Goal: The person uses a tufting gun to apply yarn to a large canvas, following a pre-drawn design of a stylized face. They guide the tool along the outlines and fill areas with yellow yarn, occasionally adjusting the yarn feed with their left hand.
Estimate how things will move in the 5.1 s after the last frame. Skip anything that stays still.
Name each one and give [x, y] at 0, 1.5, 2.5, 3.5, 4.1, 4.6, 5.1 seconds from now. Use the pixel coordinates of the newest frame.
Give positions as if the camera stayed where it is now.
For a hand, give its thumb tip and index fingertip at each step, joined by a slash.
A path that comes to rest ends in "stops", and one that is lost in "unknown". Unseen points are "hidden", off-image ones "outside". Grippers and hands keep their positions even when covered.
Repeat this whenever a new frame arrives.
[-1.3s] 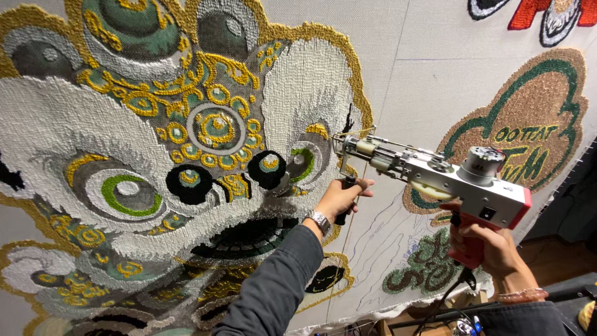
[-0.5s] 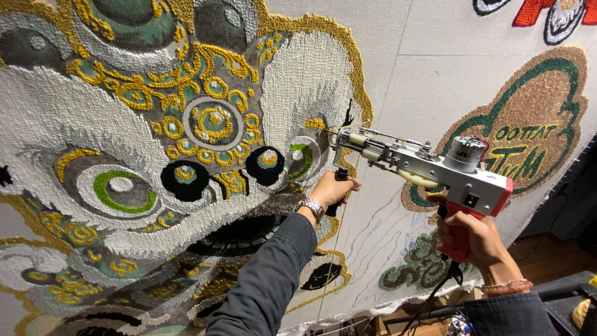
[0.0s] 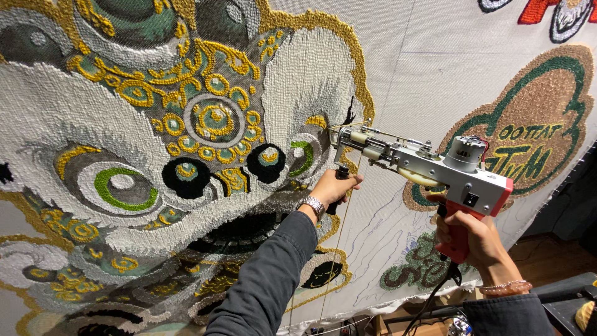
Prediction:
silver and red tufting gun: [433, 174] [392, 167] [377, 162] [382, 160] [434, 160] [466, 182] [471, 179]
left hand: [361, 178]/[356, 184] [337, 149]/[330, 165] [323, 148]/[333, 156] [336, 144]/[332, 159] [366, 160]/[363, 181] [377, 185]/[389, 178] [381, 174]/[392, 174]
right hand: [449, 219]/[429, 198] [394, 207]/[390, 200] [406, 200]/[408, 187] [419, 185]/[412, 152] [467, 199]/[470, 176] [483, 234]/[461, 207] [485, 234]/[459, 204]

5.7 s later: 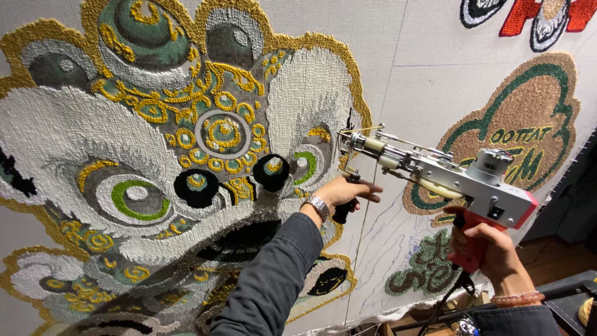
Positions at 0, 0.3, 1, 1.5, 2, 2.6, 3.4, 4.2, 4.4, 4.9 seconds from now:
silver and red tufting gun: [453, 181] [450, 189] [447, 199] [432, 200] [433, 201] [434, 202] [422, 201] [414, 196] stops
left hand: [368, 189]/[380, 192] [357, 168]/[349, 178] [319, 137]/[318, 138] [323, 139]/[321, 137] [329, 154]/[326, 154] [325, 138]/[319, 126] [362, 198]/[360, 202] [350, 200]/[352, 205] [350, 200]/[348, 204] [349, 200]/[345, 203]
right hand: [470, 232]/[445, 211] [463, 239]/[442, 217] [458, 245]/[439, 224] [444, 247]/[426, 227] [445, 248]/[426, 228] [445, 250]/[425, 229] [440, 250]/[415, 232] [430, 242]/[413, 228] [428, 240]/[409, 223] [426, 238]/[409, 222]

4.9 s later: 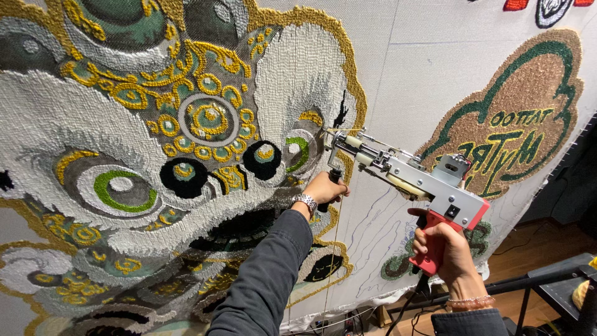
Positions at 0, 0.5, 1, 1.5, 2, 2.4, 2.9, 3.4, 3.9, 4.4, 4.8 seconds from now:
silver and red tufting gun: [417, 181] [408, 174] [383, 168] [380, 165] [377, 166] [374, 166] [368, 165] [366, 168] [429, 162] [452, 172] [449, 172]
left hand: [347, 188]/[343, 191] [345, 172]/[345, 174] [329, 158]/[319, 170] [325, 153]/[315, 168] [325, 151]/[316, 165] [325, 148]/[316, 162] [324, 149]/[320, 159] [324, 149]/[322, 160] [361, 161]/[366, 159] [374, 169]/[372, 172] [369, 169]/[367, 170]
right hand: [429, 230]/[411, 213] [417, 221]/[406, 208] [387, 211]/[386, 202] [378, 206]/[380, 210] [378, 206]/[379, 210] [376, 205]/[377, 198] [375, 207]/[381, 197] [381, 209]/[390, 205] [442, 210]/[435, 190] [466, 226]/[443, 202] [466, 227]/[442, 204]

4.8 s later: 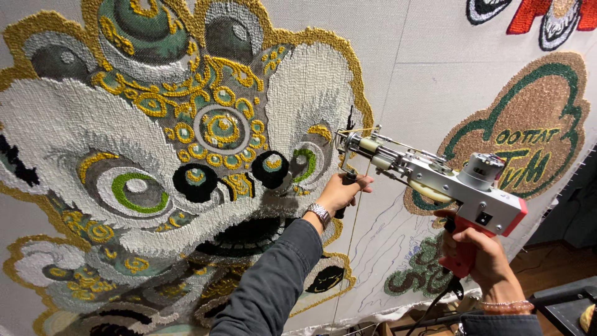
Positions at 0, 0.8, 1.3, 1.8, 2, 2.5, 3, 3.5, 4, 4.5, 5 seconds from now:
silver and red tufting gun: [444, 185] [431, 171] [414, 163] [390, 156] [385, 156] [380, 158] [374, 161] [377, 159] [383, 165] [446, 164] [442, 190]
left hand: [369, 180]/[368, 182] [358, 180]/[360, 183] [354, 167]/[346, 175] [334, 155]/[325, 165] [333, 153]/[321, 163] [330, 151]/[323, 163] [330, 150]/[328, 162] [332, 149]/[321, 161] [336, 151]/[322, 158] [375, 168]/[366, 186] [354, 173]/[343, 157]
right hand: [459, 236]/[438, 214] [444, 218]/[424, 201] [426, 207]/[414, 195] [400, 192]/[404, 187] [396, 194]/[403, 175] [395, 195]/[396, 178] [404, 191]/[404, 175] [409, 184]/[403, 154] [420, 183]/[404, 147] [473, 210]/[467, 194] [447, 239]/[432, 221]

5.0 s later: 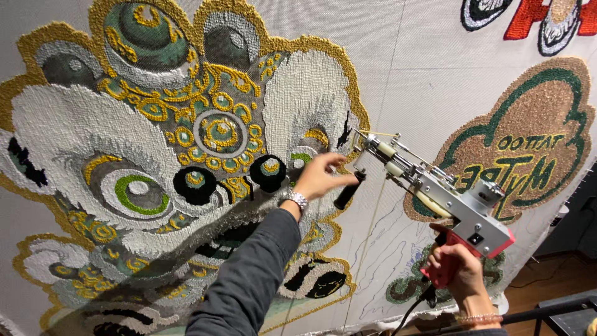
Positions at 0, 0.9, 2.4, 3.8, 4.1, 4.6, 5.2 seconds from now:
silver and red tufting gun: [442, 198] [428, 220] [426, 209] [426, 173] [424, 171] [406, 155] [387, 149]
left hand: [354, 178]/[344, 162] [326, 138]/[318, 136] [319, 144]/[313, 121] [356, 187]/[350, 188] [353, 186]/[348, 186] [346, 165]/[339, 169] [327, 156]/[317, 150]
right hand: [446, 248]/[432, 229] [427, 268]/[417, 249] [433, 256]/[420, 237] [442, 218]/[422, 206] [438, 216]/[424, 208] [421, 197]/[417, 192] [397, 187]/[402, 176]

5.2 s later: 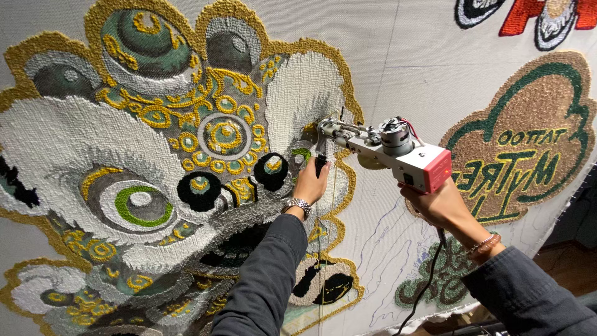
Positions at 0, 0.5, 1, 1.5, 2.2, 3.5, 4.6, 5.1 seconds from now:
silver and red tufting gun: [388, 154] [384, 156] [378, 161] [381, 159] [388, 160] [402, 171] [308, 212] [280, 228]
left hand: [328, 165]/[316, 159] [328, 162]/[319, 158] [325, 163]/[315, 160] [329, 164]/[312, 160] [330, 178]/[323, 166] [342, 169]/[346, 180] [269, 241]/[274, 239] [246, 258]/[254, 262]
right hand: [403, 191]/[406, 180] [401, 192]/[405, 166] [408, 193]/[417, 183] [414, 187]/[408, 162] [427, 174]/[409, 144] [439, 183]/[420, 150] [363, 145]/[352, 147] [311, 138]/[312, 136]

